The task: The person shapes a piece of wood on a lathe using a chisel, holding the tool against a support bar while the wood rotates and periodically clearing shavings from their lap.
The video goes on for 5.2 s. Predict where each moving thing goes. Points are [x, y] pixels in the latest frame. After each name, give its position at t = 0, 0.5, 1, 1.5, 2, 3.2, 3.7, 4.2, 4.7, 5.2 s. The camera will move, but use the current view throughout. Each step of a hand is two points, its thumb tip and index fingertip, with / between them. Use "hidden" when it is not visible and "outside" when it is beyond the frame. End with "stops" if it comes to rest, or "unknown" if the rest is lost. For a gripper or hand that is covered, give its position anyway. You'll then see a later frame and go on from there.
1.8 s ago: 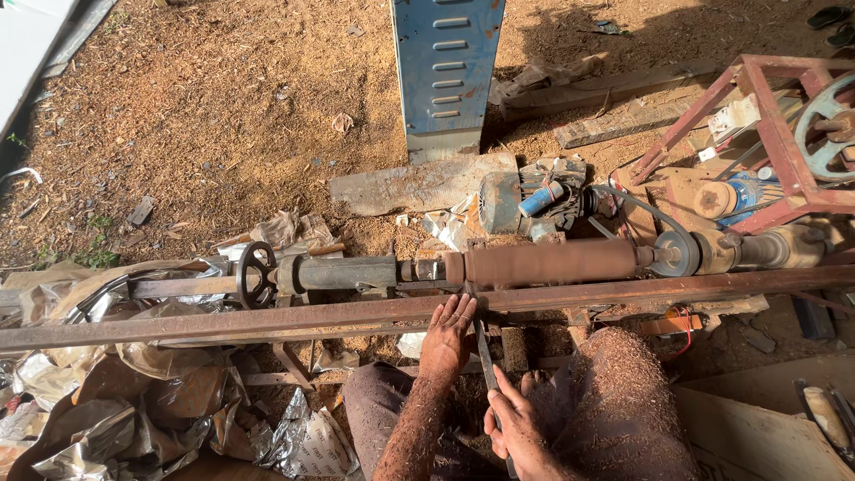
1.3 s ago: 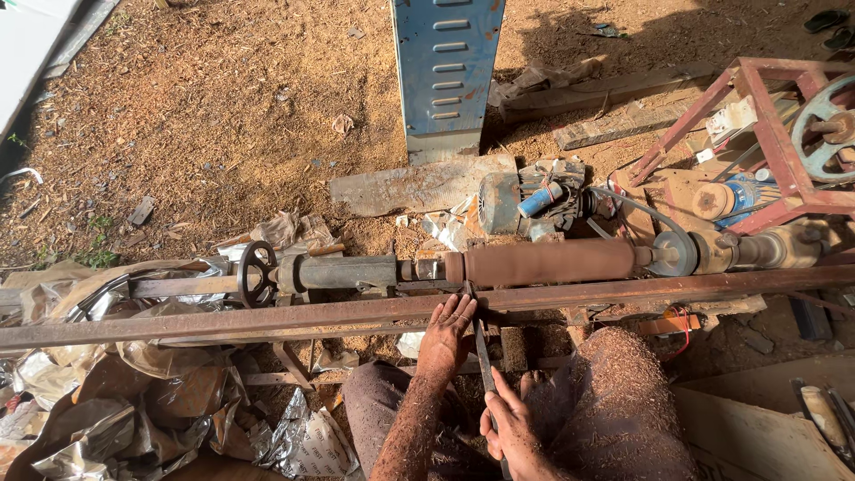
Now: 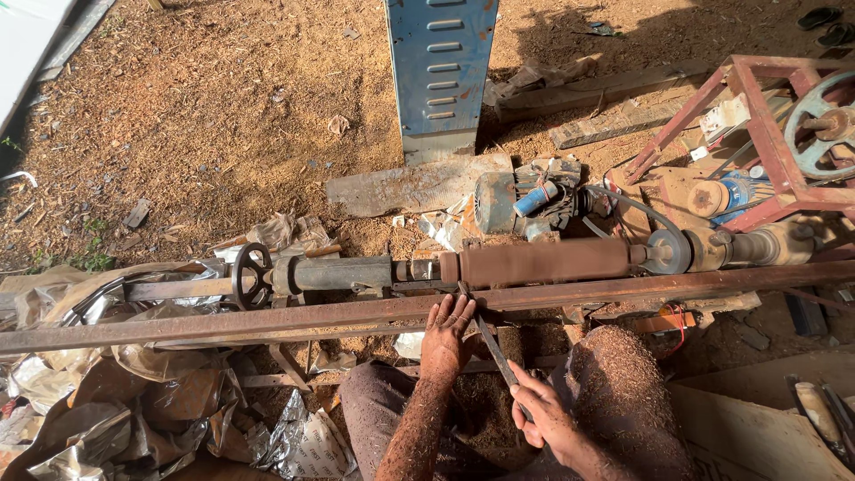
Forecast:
long flat steel chisel: [508, 374] [509, 374] [496, 375] [498, 375] [503, 372] [468, 385] [454, 387] stops
left hand: [477, 336]/[472, 299] [481, 333]/[471, 299] [472, 336]/[472, 299] [475, 335]/[470, 300] [467, 333]/[470, 301] [455, 336]/[457, 301] [443, 342]/[451, 302] stops
right hand: [515, 391]/[514, 365] [517, 389]/[516, 364] [502, 396]/[502, 373] [506, 395]/[505, 371] [513, 392]/[511, 368] [471, 409]/[475, 382] [453, 411]/[462, 385] [465, 407]/[470, 380] [449, 408]/[460, 380] [458, 408]/[465, 379]

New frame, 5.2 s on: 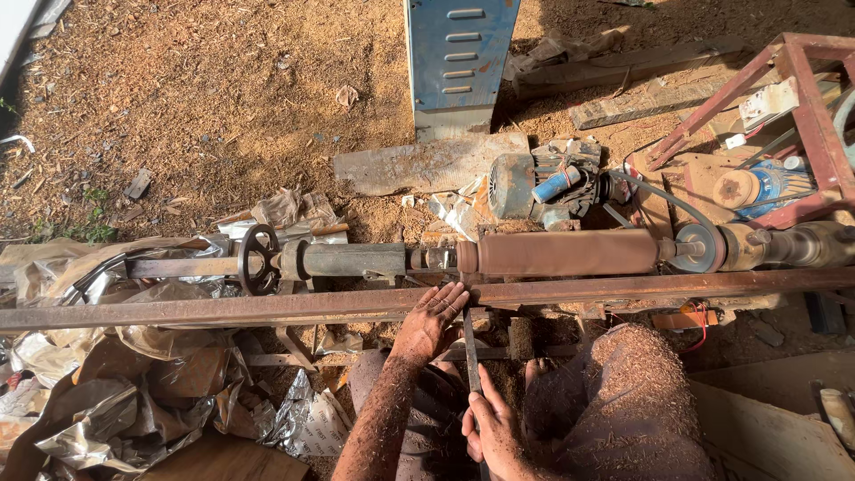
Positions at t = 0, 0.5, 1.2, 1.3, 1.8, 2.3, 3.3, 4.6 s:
right hand: [475, 401]/[482, 370] [477, 399]/[482, 369] [493, 385]/[489, 362] [484, 390]/[487, 363] [466, 398]/[475, 368] [477, 391]/[483, 366] [474, 393]/[477, 363] [483, 391]/[485, 363]

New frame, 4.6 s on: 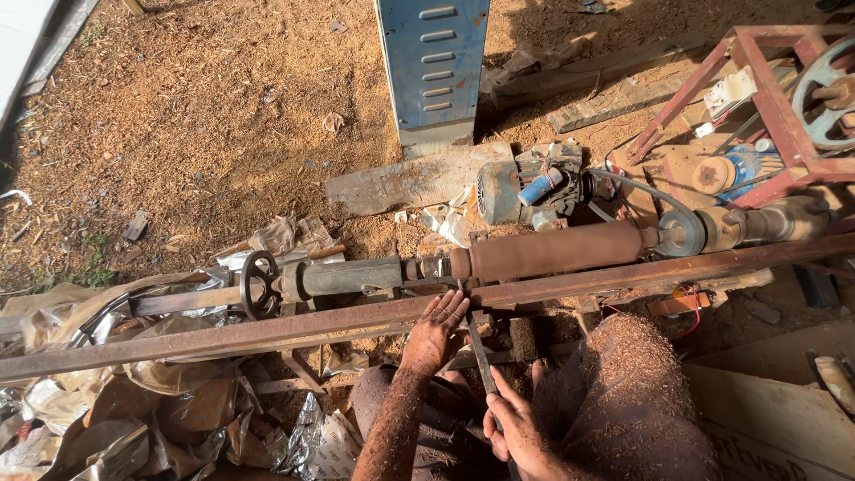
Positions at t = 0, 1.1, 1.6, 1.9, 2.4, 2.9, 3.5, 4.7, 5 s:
long flat steel chisel: [485, 374] [489, 380] [498, 376] [509, 371] [523, 373] [529, 371] [523, 370] stops
left hand: [469, 335]/[466, 297] [474, 336]/[473, 297] [477, 336]/[471, 298] [481, 332]/[471, 296] [489, 327]/[480, 293] stops
right hand: [491, 397]/[491, 370] [494, 403]/[495, 376] [504, 398]/[504, 372] [518, 391]/[513, 365] [532, 390]/[527, 361] [538, 386]/[531, 359] [534, 389]/[528, 361] stops

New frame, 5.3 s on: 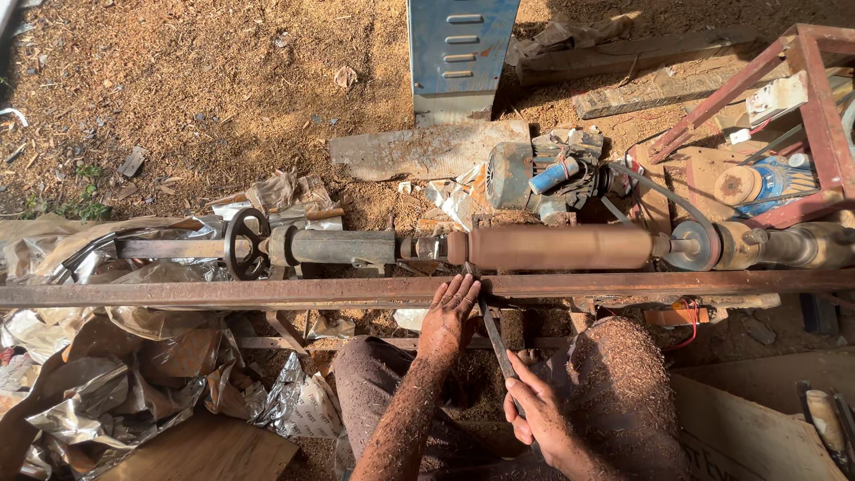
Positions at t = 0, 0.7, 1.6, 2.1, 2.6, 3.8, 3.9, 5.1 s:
left hand: [481, 315]/[478, 279] [476, 320]/[481, 282] [476, 318]/[475, 285] [469, 313]/[476, 279] [472, 313]/[474, 280] [465, 308]/[478, 277] [468, 311]/[478, 277] [478, 309]/[477, 276]
right hand: [511, 385]/[513, 356] [499, 388]/[504, 362] [501, 389]/[503, 360] [492, 386]/[498, 359] [489, 385]/[494, 359] [496, 382]/[502, 355] [494, 382]/[500, 355] [512, 377]/[513, 347]

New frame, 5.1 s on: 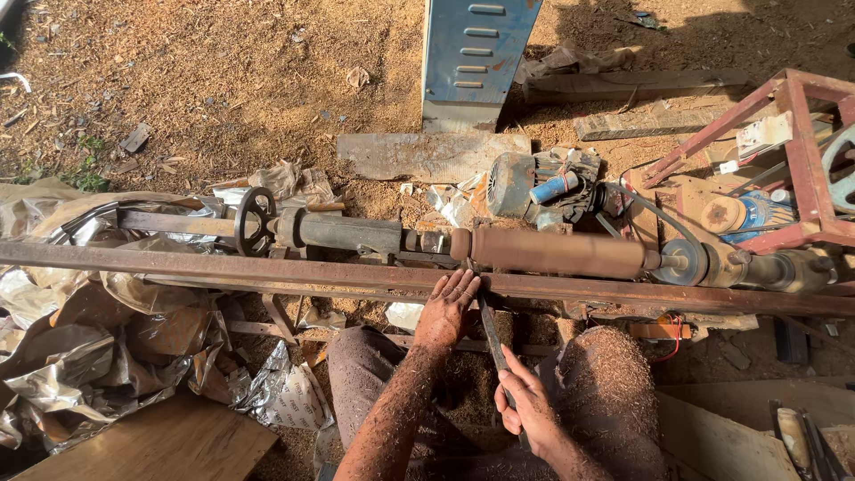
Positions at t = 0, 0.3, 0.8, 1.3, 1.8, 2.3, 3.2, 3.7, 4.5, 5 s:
long flat steel chisel: [498, 357] [509, 357] [521, 352] [480, 364] [448, 363] [447, 363] [459, 361] [480, 360] [477, 360] [470, 361]
left hand: [475, 308]/[477, 275] [482, 309]/[479, 276] [482, 310]/[476, 278] [454, 313]/[467, 281] [443, 309]/[458, 278] [443, 311]/[457, 279] [448, 313]/[457, 278] [455, 309]/[461, 277] [457, 308]/[463, 275] [448, 306]/[465, 277]
right hand: [504, 376]/[506, 348] [516, 374]/[517, 346] [532, 366]/[523, 339] [485, 386]/[489, 359] [444, 384]/[456, 360] [443, 385]/[455, 361] [459, 383]/[469, 358] [484, 379]/[485, 353] [480, 380]/[484, 354] [470, 383]/[478, 359]

